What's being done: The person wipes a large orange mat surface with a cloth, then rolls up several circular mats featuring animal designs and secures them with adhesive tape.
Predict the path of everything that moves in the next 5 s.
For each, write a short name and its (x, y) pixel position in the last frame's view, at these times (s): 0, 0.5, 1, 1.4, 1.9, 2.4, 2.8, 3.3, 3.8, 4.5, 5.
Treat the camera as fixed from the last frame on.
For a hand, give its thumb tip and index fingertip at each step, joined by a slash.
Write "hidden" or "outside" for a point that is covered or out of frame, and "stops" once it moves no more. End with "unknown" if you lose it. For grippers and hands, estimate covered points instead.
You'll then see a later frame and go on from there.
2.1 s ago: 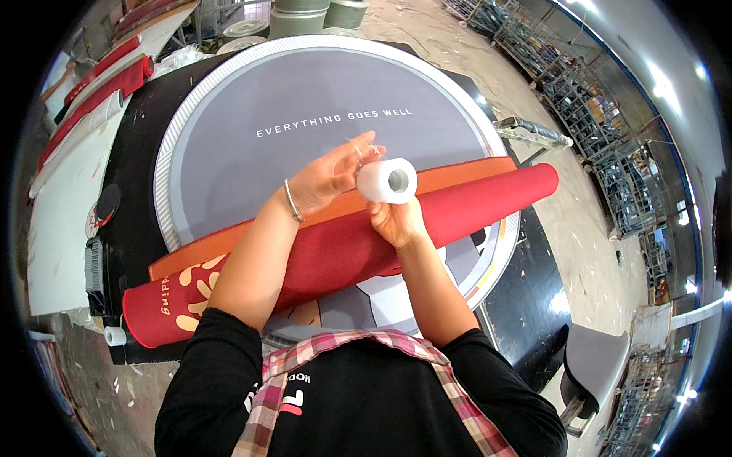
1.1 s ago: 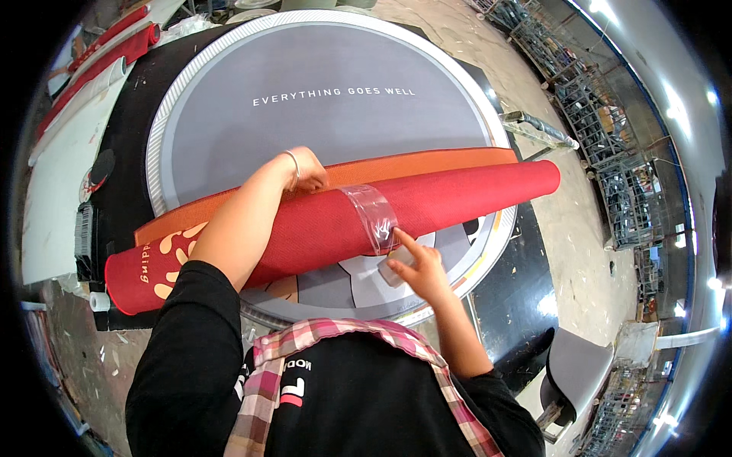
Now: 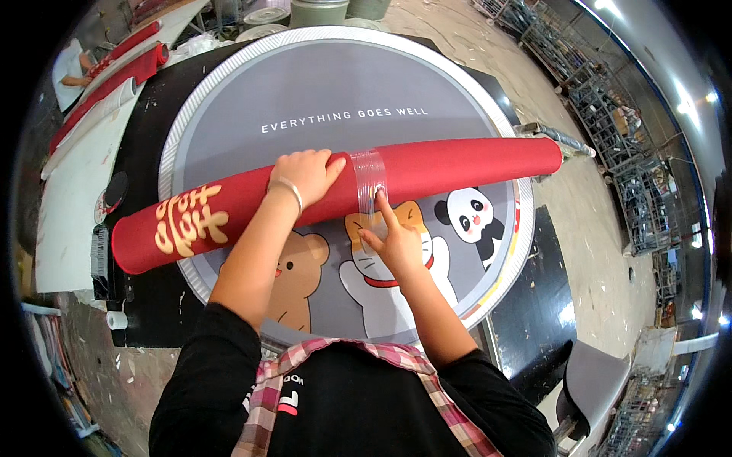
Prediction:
rolled red mat with gold lettering: (349, 183) (332, 123) (336, 92) (329, 154) (320, 282) (313, 215) (306, 109) (295, 137) (305, 192) (345, 189) (332, 211)
roll of clear wrapping tape: (375, 233) (357, 172) (331, 131) (324, 226) (361, 324) (333, 296) (305, 171) (345, 204) (169, 305) (163, 309) (163, 309)
long metal pole: hidden hidden hidden hidden hidden hidden hidden hidden hidden (512, 171) (533, 181)
left hand: (336, 167)/(323, 160) (330, 114)/(325, 110) (320, 69)/(315, 78) (303, 146)/(297, 144) (329, 320)/(338, 289) (302, 246)/(294, 197) (330, 105)/(315, 86) (341, 208)/(329, 172) (175, 305)/(160, 298) (376, 270)/(365, 245) (373, 257)/(359, 237)
right hand: (363, 234)/(382, 193) (346, 159)/(357, 127) (340, 106)/(325, 120) (320, 204)/(321, 181) (355, 335)/(357, 321) (330, 268)/(332, 265) (304, 149)/(308, 151) (369, 182)/(353, 187) (306, 162)/(317, 155) (545, 163)/(549, 155) (561, 186)/(563, 180)

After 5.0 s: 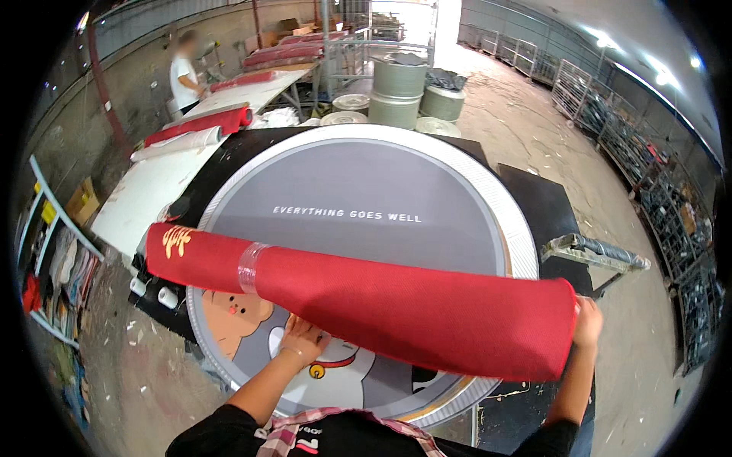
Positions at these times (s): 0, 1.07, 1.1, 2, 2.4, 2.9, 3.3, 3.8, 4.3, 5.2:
rolled red mat with gold lettering: (303, 286) (234, 246) (233, 261) (253, 282) (258, 291) (253, 275) (267, 234) (248, 214) (179, 82) (193, 107)
long metal pole: (575, 304) (314, 426) (314, 413) (338, 445) outside (433, 361) (469, 231) (469, 231) (469, 231) (468, 246)
left hand: (330, 338)/(327, 318) (309, 414)/(316, 401) (311, 411)/(319, 397) (328, 395)/(335, 388) (308, 392)/(317, 383) (302, 393)/(314, 382) (270, 274)/(274, 257) (245, 224)/(263, 220) (163, 179)/(179, 164) (175, 263)/(175, 255)
right hand: (573, 312)/(578, 303) (304, 410)/(309, 415) (308, 418)/(314, 424) outside unknown

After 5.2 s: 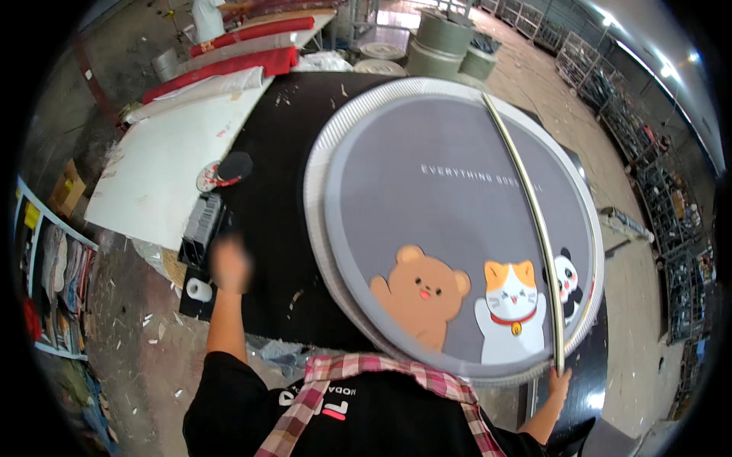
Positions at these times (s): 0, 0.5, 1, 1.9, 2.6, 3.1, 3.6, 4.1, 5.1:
long metal pole: (535, 206) (477, 207) (316, 207) (346, 287) stops
round gray mat with bear, cat and panda: (463, 217) (464, 215) (465, 219) (469, 249) (486, 270) (497, 281) (497, 281) (468, 235) (429, 277)
white shipping label: hidden (461, 380) (461, 380) (461, 380) (461, 380) (438, 363) (447, 346) (445, 342) (229, 242)
left hand: (243, 251)/(239, 239) (416, 325)/(415, 320) (289, 341)/(281, 329) (401, 352)/(420, 333) (422, 323)/(423, 309) (415, 357)/(421, 357) (435, 364)/(437, 359) (422, 366)/(424, 361) (226, 244)/(233, 223)
right hand: (554, 369)/(571, 367) (480, 332)/(478, 334) (423, 343)/(420, 336) (551, 362)/(552, 351) (459, 385)/(461, 379) (448, 384)/(452, 373) (455, 368)/(464, 353) (544, 337)/(552, 336) (538, 382)/(542, 372)

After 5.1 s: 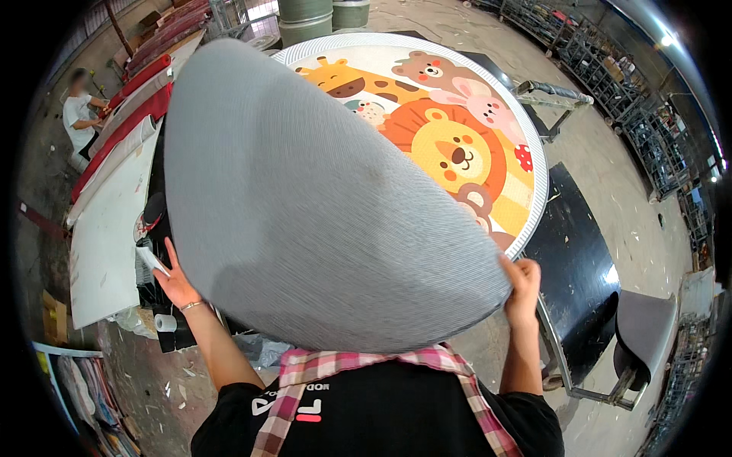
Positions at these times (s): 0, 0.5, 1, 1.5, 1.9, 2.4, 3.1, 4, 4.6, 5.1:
round gray mat with bear, cat and panda: (320, 211) (335, 185) (362, 140) (361, 160) (351, 173) (361, 156) (361, 156) (364, 163) (369, 164) (363, 169)
white shipping label: (152, 260) (197, 187) (230, 206) (309, 261) (250, 282) (213, 239) hidden (404, 241) (453, 253) hidden
left hand: (154, 265)/(155, 246) (210, 210)/(219, 203) (239, 235)/(242, 236) (310, 288)/(315, 287) (251, 299)/(262, 303) (201, 283)/(207, 286) (151, 302)/(149, 307) (334, 316)/(339, 287) (334, 238)/(313, 238) (347, 272)/(336, 245)
right hand: (502, 274)/(499, 262) (515, 232)/(499, 238) (533, 71)/(530, 55) (534, 169)/(540, 159) (438, 206)/(454, 186) (216, 224)/(215, 199) (260, 217)/(266, 227) (378, 202)/(377, 203) (433, 226)/(442, 220) (430, 259)/(436, 237)

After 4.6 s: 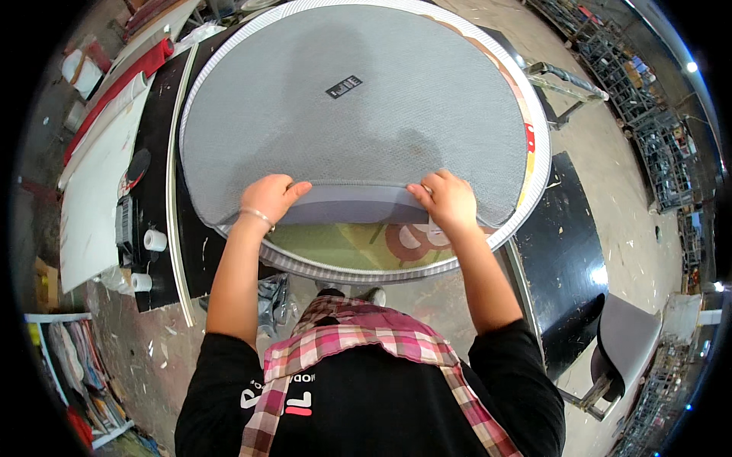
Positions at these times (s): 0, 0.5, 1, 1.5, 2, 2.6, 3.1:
round gray mat with bear, cat and panda: (360, 126) (353, 131) (358, 134) (358, 136) (356, 140) (354, 123) (354, 98)
white shipping label: (435, 228) hidden hidden hidden hidden (411, 91) (402, 62)
left hand: (307, 200)/(285, 199) (318, 237)/(307, 208) (318, 190)/(302, 186) (324, 204)/(305, 178) (330, 164)/(316, 136) (331, 123)/(326, 89) (329, 85)/(331, 59)
right hand: (415, 197)/(426, 191) (409, 232)/(417, 209) (403, 190)/(420, 183) (407, 202)/(418, 173) (378, 164)/(382, 126) (362, 114)/(373, 85) (361, 85)/(364, 52)

